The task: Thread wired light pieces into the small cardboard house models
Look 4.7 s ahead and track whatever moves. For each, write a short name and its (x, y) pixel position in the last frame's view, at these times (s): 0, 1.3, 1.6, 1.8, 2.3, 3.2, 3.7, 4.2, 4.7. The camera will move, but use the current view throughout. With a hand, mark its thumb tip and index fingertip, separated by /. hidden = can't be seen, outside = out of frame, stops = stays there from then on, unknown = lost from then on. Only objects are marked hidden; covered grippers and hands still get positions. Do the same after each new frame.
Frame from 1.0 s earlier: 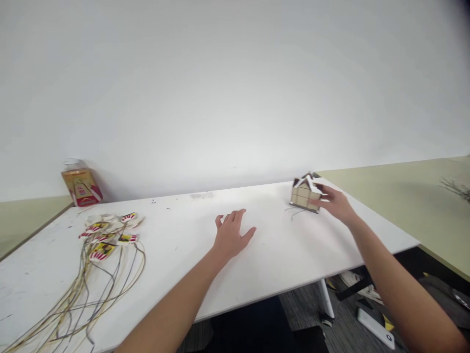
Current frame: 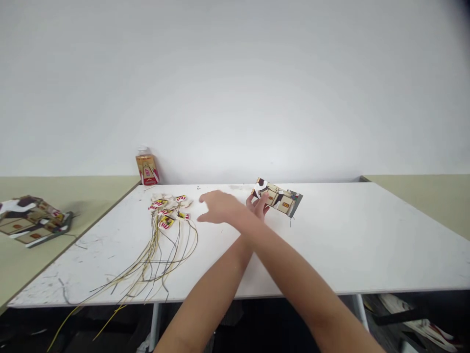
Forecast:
small cardboard house model: hidden hidden (278, 201) (282, 204) (281, 197) (293, 203) stops
red and yellow light piece with wires: hidden (229, 149) (285, 118) (375, 105) (361, 111) (337, 141) (332, 135) (315, 135) (314, 142)
right hand: (199, 219)/(200, 205) (225, 146)/(223, 156) (288, 111)/(278, 126) (383, 100)/(352, 116) (367, 114)/(350, 124) (356, 135)/(355, 129) (353, 136)/(350, 133) (330, 131)/(327, 132) (321, 136)/(320, 131)

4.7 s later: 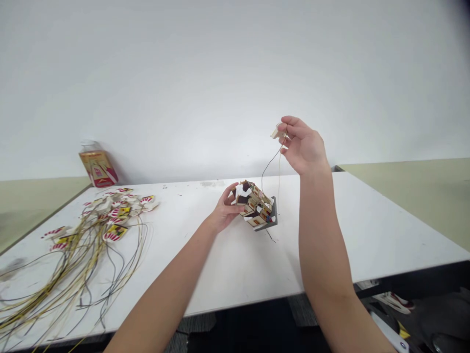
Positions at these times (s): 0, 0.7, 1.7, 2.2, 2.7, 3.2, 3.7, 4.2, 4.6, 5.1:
small cardboard house model: (256, 205) (255, 205) (257, 206) (259, 208) (259, 211) (256, 204) (252, 200) (253, 199) (251, 197) (247, 194)
red and yellow light piece with wires: (279, 132) (289, 124) (292, 126) (294, 128) (298, 133) (296, 129) (289, 122) (281, 123) (287, 131) (256, 153)
left hand: (244, 210)/(241, 184) (242, 207)/(238, 184) (242, 209)/(241, 185) (241, 209)/(242, 185) (239, 213)/(244, 186) (235, 202)/(237, 187) (235, 197)/(238, 183) stops
right hand: (286, 124)/(285, 119) (300, 112)/(299, 110) (303, 114)/(305, 111) (303, 119)/(306, 116) (305, 123)/(306, 122) (307, 118)/(309, 117) (303, 113)/(302, 119) (295, 116)/(292, 122) (296, 126)/(293, 128) (265, 154)/(259, 155)

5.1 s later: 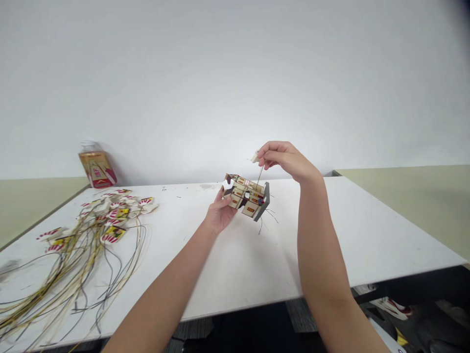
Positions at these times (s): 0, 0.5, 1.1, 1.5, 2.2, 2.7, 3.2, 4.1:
red and yellow light piece with wires: (256, 157) (252, 184) (254, 178) (252, 176) (256, 178) (258, 179) (256, 182) (254, 184)
right hand: (265, 159)/(260, 160) (257, 187)/(249, 187) (256, 187)/(249, 173) (257, 185)/(250, 175) (257, 187)/(258, 180) (262, 186)/(253, 171) (253, 186)/(262, 182) (257, 189)/(253, 180)

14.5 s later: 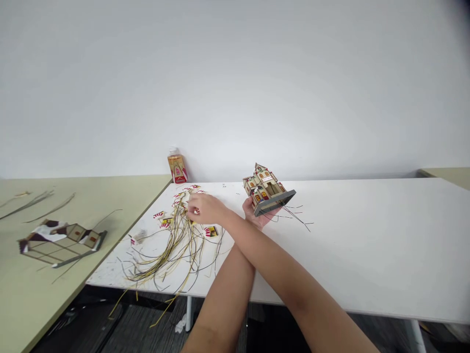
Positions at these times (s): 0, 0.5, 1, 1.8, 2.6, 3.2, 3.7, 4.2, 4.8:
small cardboard house model: (267, 190) (269, 190) (275, 191) (286, 191) (282, 192) (287, 195) (294, 197) (296, 194) (289, 191)
red and yellow light piece with wires: hidden (186, 201) (179, 159) (335, 184) (398, 168) (381, 174) (340, 173) (332, 174) (320, 178)
right hand: (189, 212)/(192, 215) (182, 205)/(186, 210) (202, 100)/(207, 120) (373, 136)/(373, 145) (382, 125)/(387, 135) (376, 132)/(379, 141) (349, 141)/(353, 148) (338, 147)/(344, 150) (320, 165)/(327, 166)

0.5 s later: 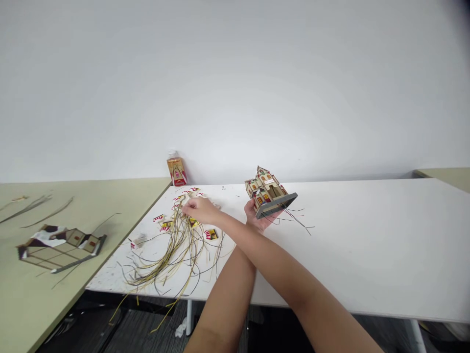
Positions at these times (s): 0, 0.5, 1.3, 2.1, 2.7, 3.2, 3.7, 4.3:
small cardboard house model: (269, 192) (275, 193) (286, 193) (282, 194) (286, 197) (294, 199) (295, 196) (289, 193)
red and yellow light piece with wires: (187, 204) (181, 165) (333, 186) (394, 170) (377, 176) (338, 175) (330, 176) (319, 181)
right hand: (182, 208)/(186, 213) (204, 109)/(208, 127) (369, 140)/(369, 148) (377, 128)/(382, 138) (372, 136)/(375, 144) (346, 144)/(350, 150) (335, 150)/(342, 153) (319, 168)/(325, 168)

